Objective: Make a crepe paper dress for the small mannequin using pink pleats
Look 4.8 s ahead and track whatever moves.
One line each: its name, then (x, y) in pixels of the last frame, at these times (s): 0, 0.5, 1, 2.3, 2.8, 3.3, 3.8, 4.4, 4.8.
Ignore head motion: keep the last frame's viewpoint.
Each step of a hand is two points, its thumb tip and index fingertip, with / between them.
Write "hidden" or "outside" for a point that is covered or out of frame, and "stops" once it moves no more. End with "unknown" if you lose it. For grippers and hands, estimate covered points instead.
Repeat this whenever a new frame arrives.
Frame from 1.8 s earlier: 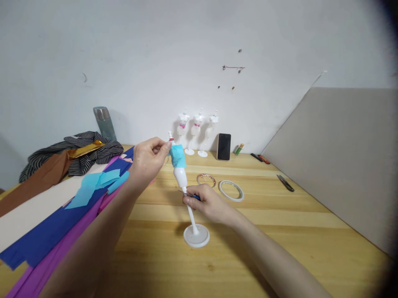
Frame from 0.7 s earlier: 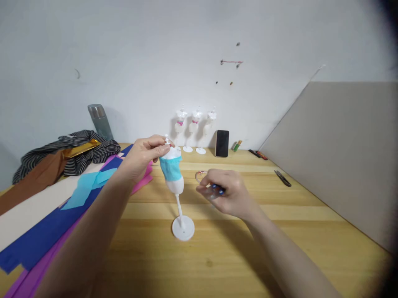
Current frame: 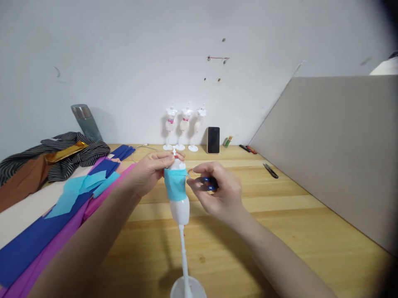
small white mannequin with blue bodice: (180, 207) (183, 210) (184, 211) (177, 214) (175, 217) (172, 217) (171, 217) (173, 213) (169, 214)
blue thread snips: (209, 184) (203, 191) (202, 191) (207, 195) (208, 195) (208, 195) (208, 195) (213, 191) (210, 193)
left hand: (176, 157)/(181, 161) (185, 160)/(186, 164) (186, 162)/(188, 166) (184, 167)/(184, 175) (187, 169)/(184, 179) (187, 171)/(186, 178) (186, 172)/(184, 178) (181, 166)/(182, 172) (174, 164)/(182, 168)
right hand: (195, 180)/(195, 176) (199, 179)/(192, 179) (201, 181)/(194, 182) (199, 179)/(188, 174) (201, 180)/(190, 180) (198, 180)/(192, 184) (196, 184)/(191, 184) (198, 179)/(190, 176) (194, 181)/(189, 184)

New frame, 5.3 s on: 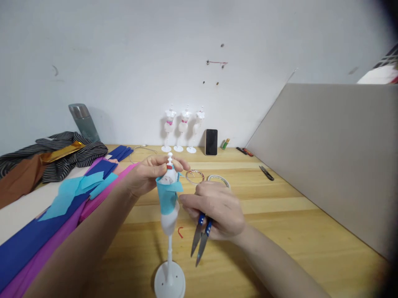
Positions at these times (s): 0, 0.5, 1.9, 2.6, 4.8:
small white mannequin with blue bodice: (169, 218) (170, 219) (168, 177) (167, 179) (178, 167)
blue thread snips: (203, 232) (199, 220) (172, 204) (172, 205) (175, 186)
left hand: (169, 168)/(178, 173) (171, 171)/(179, 174) (150, 140)/(155, 143) (154, 150)/(159, 144) (171, 184)/(172, 179)
right hand: (194, 207)/(179, 207) (187, 196)/(177, 193) (164, 204)/(172, 209) (162, 206)/(172, 215) (174, 186)/(175, 191)

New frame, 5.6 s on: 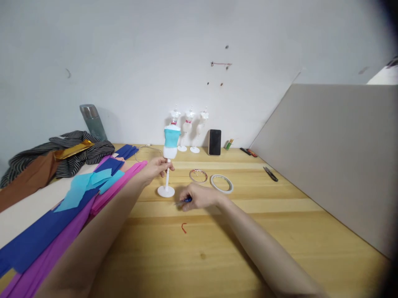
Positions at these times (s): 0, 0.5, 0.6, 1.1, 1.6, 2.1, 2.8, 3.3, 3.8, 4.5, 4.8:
small white mannequin with blue bodice: (170, 152) (169, 158) (170, 157) (182, 155) (189, 166) (176, 173) stops
blue thread snips: (186, 200) (186, 183) (186, 183) (190, 190) stops
pink crepe paper: (118, 185) (118, 185) (118, 185) (118, 185) (118, 185) (118, 185) (129, 181) (145, 194) (136, 203) stops
dark blue crepe paper strip: (50, 226) (50, 226) (50, 226) (50, 226) (50, 226) (50, 226) (50, 226) (50, 226) (67, 194) (87, 153) outside
small folded light blue paper: (111, 181) (111, 181) (111, 181) (111, 181) (111, 181) (111, 181) (116, 184) (120, 187) (117, 184) stops
light blue crepe paper scraps: (83, 185) (83, 185) (83, 185) (83, 185) (83, 185) (83, 185) (83, 185) (83, 185) (88, 165) (60, 178) (37, 189)
peach crepe paper strip: hidden hidden hidden hidden hidden hidden hidden (118, 169) (96, 171) (83, 194) (83, 194)
left hand: (174, 164)/(171, 166) (175, 165)/(175, 164) (175, 165)/(175, 164) (183, 169)/(181, 168) (165, 175)/(160, 176) (108, 174)/(107, 176) (131, 187)/(126, 183) (152, 192)/(147, 192) (104, 172)/(101, 171) (89, 152)/(90, 154) (104, 174)/(98, 161)
right hand: (185, 209)/(189, 207) (189, 186)/(188, 184) (188, 186)/(186, 184) (180, 177)/(178, 165) (174, 186)/(173, 180) (169, 192)/(166, 188) (167, 196)/(164, 193) (169, 195)/(165, 189) (169, 195)/(165, 193) stops

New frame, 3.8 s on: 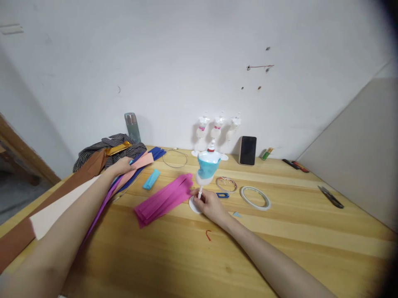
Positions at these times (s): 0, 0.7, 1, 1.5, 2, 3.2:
pink crepe paper: (164, 200) (164, 200) (164, 200) (164, 200) (173, 202) (159, 181)
purple crepe paper strip: (105, 202) (105, 202) (105, 202) (105, 200) (146, 216) (106, 200)
dark blue crepe paper strip: (116, 182) (131, 151) (83, 191) stops
light blue crepe paper scraps: (131, 161) (119, 169) (109, 174) stops
peach crepe paper strip: (136, 167) (130, 183) stops
left hand: (139, 168)/(136, 167) (129, 151)/(129, 152) (139, 170)/(135, 159) (131, 173)/(125, 174) (170, 195)/(167, 188) (156, 179)/(153, 177)

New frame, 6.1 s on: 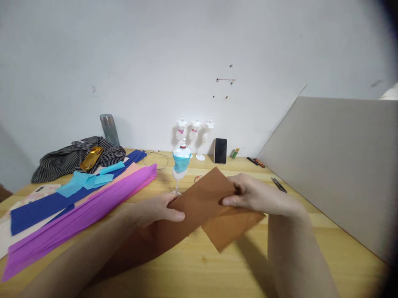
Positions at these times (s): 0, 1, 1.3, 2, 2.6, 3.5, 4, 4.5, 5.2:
brown crepe paper strip: (183, 215) (178, 222) (175, 206) (179, 204) (179, 214) (191, 230) (186, 226) (186, 216) (160, 179)
left hand: (187, 221)/(197, 214) (185, 219)/(184, 201) (176, 189)/(176, 186) (176, 189)/(176, 184) (176, 199)/(177, 204) (193, 230)/(208, 222) (180, 220)/(211, 251) (172, 216)/(203, 252) (148, 178)/(149, 193)
right hand: (222, 203)/(214, 202) (195, 193)/(203, 199) (194, 188)/(195, 190) (193, 181)/(199, 183) (207, 221)/(187, 184) (204, 191)/(209, 197) (202, 189)/(206, 198) (215, 198)/(204, 185) (217, 193)/(208, 194)

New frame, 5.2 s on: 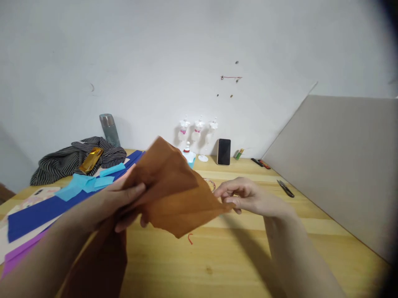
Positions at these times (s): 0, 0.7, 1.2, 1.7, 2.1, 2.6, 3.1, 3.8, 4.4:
small white mannequin with blue bodice: (189, 158) (189, 158) (189, 158) (189, 158) (189, 158) (189, 158) (189, 158) (182, 176) (186, 165)
pink crepe paper: hidden hidden (147, 180) (147, 180) (147, 180) (147, 180) (133, 186) (116, 190) (128, 174)
purple crepe paper strip: (28, 250) (28, 250) (28, 250) (113, 206) (115, 183) (99, 187) (98, 222) (96, 187) (86, 189)
brown crepe paper strip: (163, 186) (194, 223) (94, 212) (71, 206) (7, 245) (7, 245) (7, 245) (7, 245) hidden
peach crepe paper strip: (125, 176) (125, 176) (125, 176) (125, 176) (125, 176) (125, 176) (111, 190) (84, 216) (94, 208)
left hand: (150, 186)/(151, 203) (190, 232)/(194, 236) (116, 196)/(118, 196) (138, 184)/(134, 184) (133, 171)/(125, 175) (123, 164)/(123, 162) (129, 183)/(130, 182) (117, 158)/(119, 161) (116, 153)/(116, 153)
right hand: (225, 202)/(215, 201) (211, 223)/(213, 225) (205, 231)/(194, 228) (201, 225)/(194, 227) (201, 225)/(194, 228) (199, 228)/(192, 232) (198, 229)/(193, 234) (178, 197)/(178, 194) (181, 180)/(181, 184)

